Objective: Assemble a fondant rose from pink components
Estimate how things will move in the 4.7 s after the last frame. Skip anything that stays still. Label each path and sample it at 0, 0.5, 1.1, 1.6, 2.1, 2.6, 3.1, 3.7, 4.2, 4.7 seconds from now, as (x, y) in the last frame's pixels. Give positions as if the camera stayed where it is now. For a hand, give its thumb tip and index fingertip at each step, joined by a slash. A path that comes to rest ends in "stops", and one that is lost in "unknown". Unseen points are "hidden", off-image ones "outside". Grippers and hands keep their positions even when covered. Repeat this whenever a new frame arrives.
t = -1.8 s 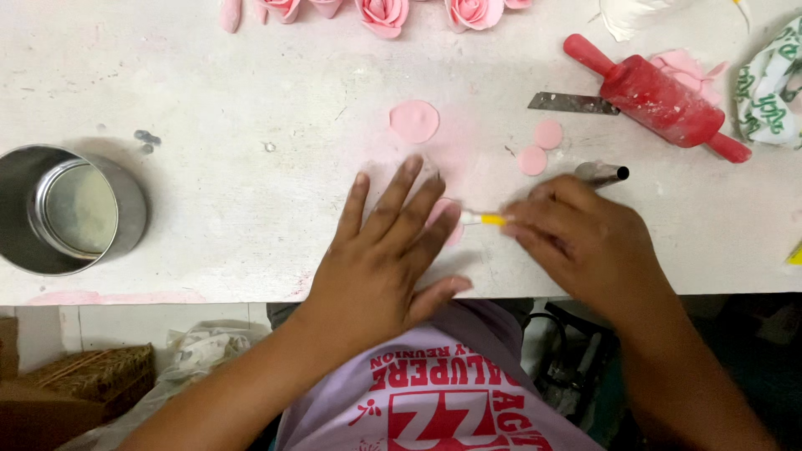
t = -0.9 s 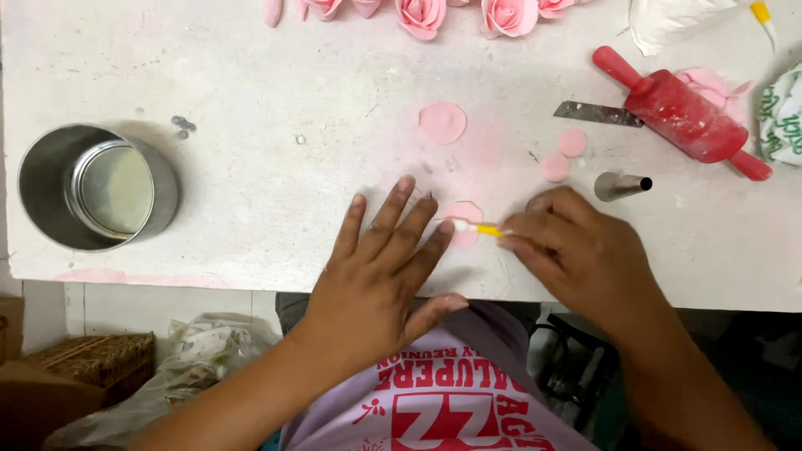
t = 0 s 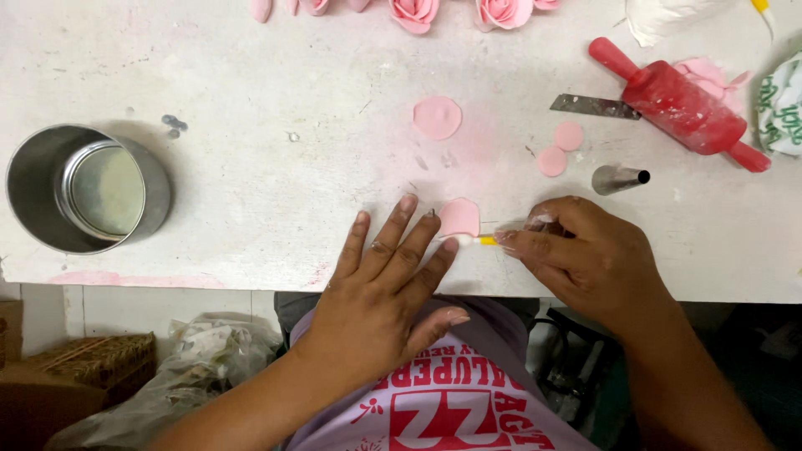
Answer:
yellow modelling tool with white tip: (493, 241) (507, 244) (510, 249) (502, 247) (502, 250) (556, 197) (528, 214) (571, 213) (581, 187) (540, 221)
flattened pink fondant petal: (459, 219) (466, 221) (463, 223) (461, 222) (459, 226) (458, 223) (368, 125) stops
round pink fondant petal: (551, 160) (551, 160) (551, 160) (551, 160) (551, 160) (551, 160) (549, 165) (466, 217) (470, 219) (453, 238)
left hand: (468, 316)/(458, 242) (485, 319)/(474, 241) (484, 318)/(476, 247) (476, 312)/(463, 237) (471, 327)/(464, 250) (477, 245)/(481, 153) (359, 172)/(395, 143) (460, 284)/(456, 224) (520, 327)/(534, 239) (455, 253)/(466, 205)
right hand: (515, 243)/(500, 237) (522, 249)/(522, 239) (530, 252)/(524, 249) (520, 250)/(515, 247) (516, 258)/(513, 243) (546, 206)/(565, 155) (522, 221)/(532, 172) (554, 219)/(567, 167) (578, 197)/(573, 169) (543, 234)/(543, 214)

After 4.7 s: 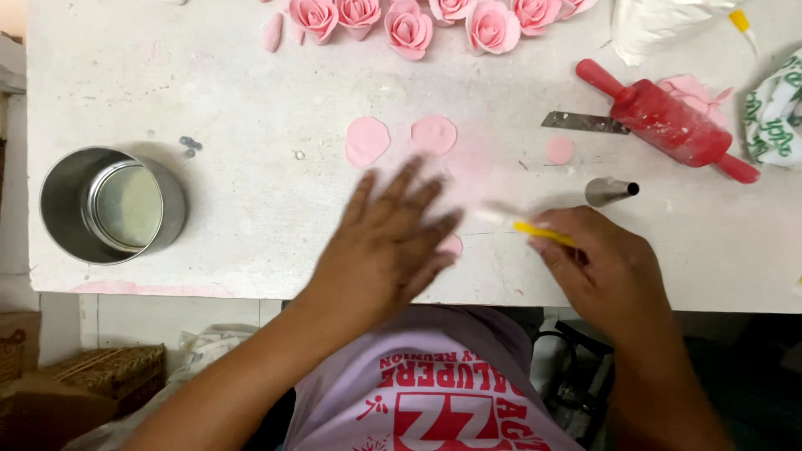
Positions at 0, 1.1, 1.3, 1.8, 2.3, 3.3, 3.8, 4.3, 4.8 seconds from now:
yellow modelling tool with white tip: (534, 231) (478, 267) (479, 245) (482, 234) (496, 255) (493, 257) (485, 261) (486, 250) (505, 243)
round pink fondant petal: (450, 247) (445, 254) (446, 237) (446, 227) (459, 244) (442, 241) (441, 251) (442, 235) (438, 238)
left hand: (452, 262)/(462, 216) (417, 308)/(431, 260) (424, 284)/(440, 233) (414, 262)/(432, 224) (430, 273)/(448, 230) (432, 247)/(433, 225) (427, 260)/(446, 229) (445, 270)/(462, 232) (422, 258)/(434, 200)
right hand: (537, 243)/(537, 223) (504, 277)/(490, 273) (497, 252)/(487, 238) (497, 238)/(495, 228) (513, 264)/(514, 252) (511, 269)/(502, 246) (507, 271)/(493, 256) (512, 263)/(493, 241) (521, 250)/(514, 230)

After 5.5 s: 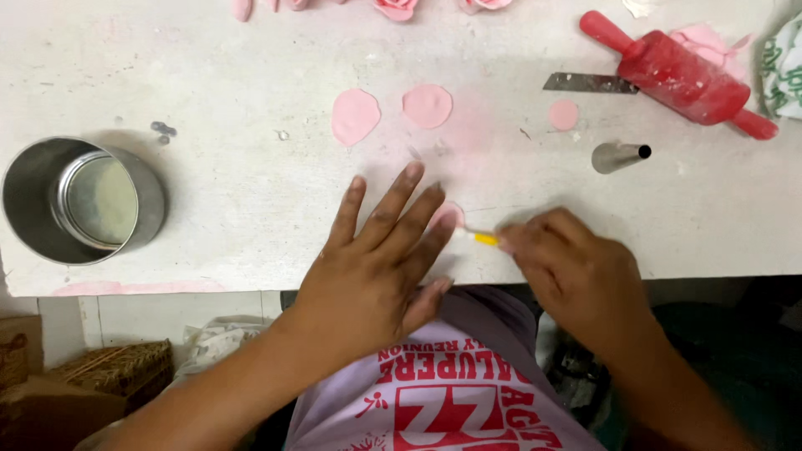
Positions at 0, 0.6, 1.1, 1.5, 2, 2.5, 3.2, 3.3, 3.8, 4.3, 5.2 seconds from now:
yellow modelling tool with white tip: (490, 239) (507, 223) (485, 247) (477, 241) (470, 262) (484, 241) (486, 229) (485, 239) (475, 231) (467, 242) (486, 252)
round pink fondant petal: (447, 219) (447, 226) (444, 226) (445, 225) (442, 236) (441, 220) (442, 219) (443, 223) (435, 225) stops
left hand: (450, 281)/(454, 219) (442, 245)/(453, 188) (420, 290)/(425, 225) (422, 284)/(433, 225) (425, 304)/(435, 247) (440, 269)/(448, 213) (447, 283)/(452, 217) (450, 300)/(453, 234) (438, 302)/(429, 234) (426, 289)/(427, 228) (461, 332)/(452, 260)
right hand: (517, 251)/(500, 235) (516, 235)/(517, 211) (502, 256)/(494, 241) (499, 253)/(483, 236) (498, 272)/(479, 260) (510, 249)/(496, 235) (500, 225)/(497, 213) (500, 239)/(493, 229) (488, 231)/(485, 218) (474, 247)/(477, 237) (493, 261)/(495, 246)

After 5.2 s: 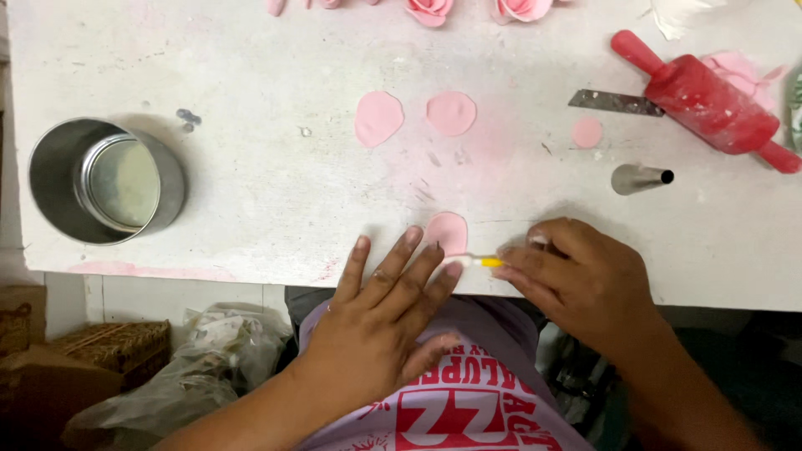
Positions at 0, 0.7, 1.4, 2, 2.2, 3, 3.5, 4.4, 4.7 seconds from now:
yellow modelling tool with white tip: (494, 262) (527, 196) hidden hidden hidden hidden hidden hidden hidden
flattened pink fondant petal: (378, 118) (378, 118) (378, 118) (378, 118) (378, 118) (361, 125) (355, 120) (355, 136) (355, 136)
round pink fondant petal: (446, 234) (439, 216) stops
left hand: (464, 340)/(460, 268) (443, 253)/(424, 166) (431, 183)/(427, 104) (161, 234)/(99, 161) (171, 242)/(119, 177) (386, 223)/(376, 135) (392, 203)/(372, 113) (180, 219)/(137, 174) (338, 242)/(285, 144)
right hand: (500, 271)/(503, 257) (532, 205)/(534, 179) (461, 167)/(455, 106) (463, 158)/(460, 87) (448, 158)/(440, 94) (418, 153)/(381, 112) (420, 153)/(383, 109) (484, 143)/(460, 95) (485, 148)/(461, 98)

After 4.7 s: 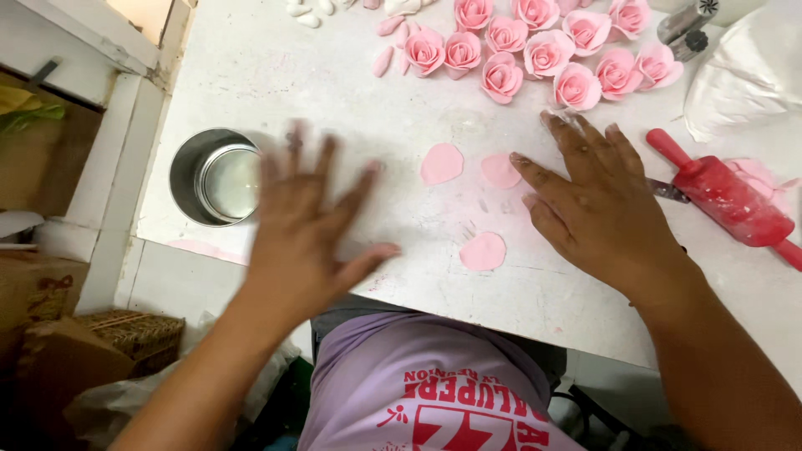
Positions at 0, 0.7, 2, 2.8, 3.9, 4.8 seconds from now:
left hand: (400, 254)/(378, 168) (383, 244)/(379, 168) (506, 239)/(506, 158) (286, 204)/(254, 136) (504, 233)/(499, 155) (380, 282)/(354, 204)
right hand: (533, 201)/(518, 157) (528, 203)/(513, 159) (525, 212)/(520, 167) (534, 215)/(524, 167) (525, 211)/(516, 166) (528, 275)/(497, 248)

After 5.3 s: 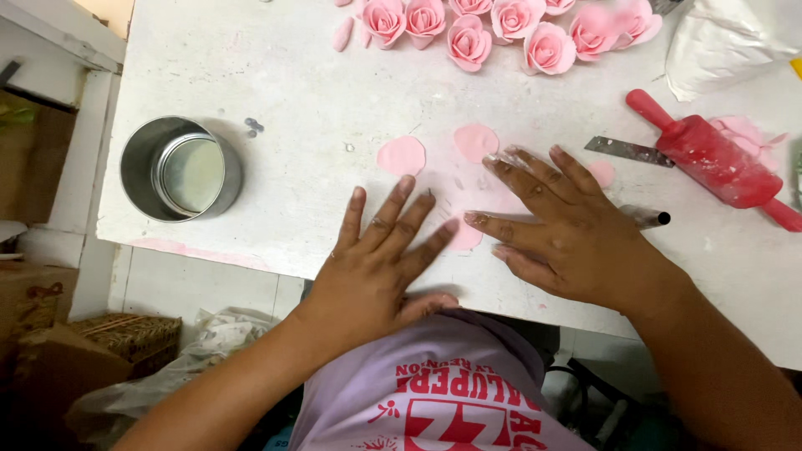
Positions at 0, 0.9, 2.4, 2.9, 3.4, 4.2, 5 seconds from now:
pink fondant rose: (383, 19) (383, 19) (383, 19) (383, 19) (387, 22) (427, 92) (427, 92)
left hand: (459, 304)/(457, 222) (445, 319)/(458, 249) (454, 311)/(454, 242) (384, 155)/(370, 171) (384, 52)/outside (438, 126)/(432, 27) (441, 302)/(467, 286)
right hand: (501, 252)/(469, 219) (502, 248)/(469, 218) (512, 245)/(475, 220) (513, 204)/(491, 166) (515, 158)/(504, 119) (530, 150)/(523, 111) (519, 159)/(507, 121)

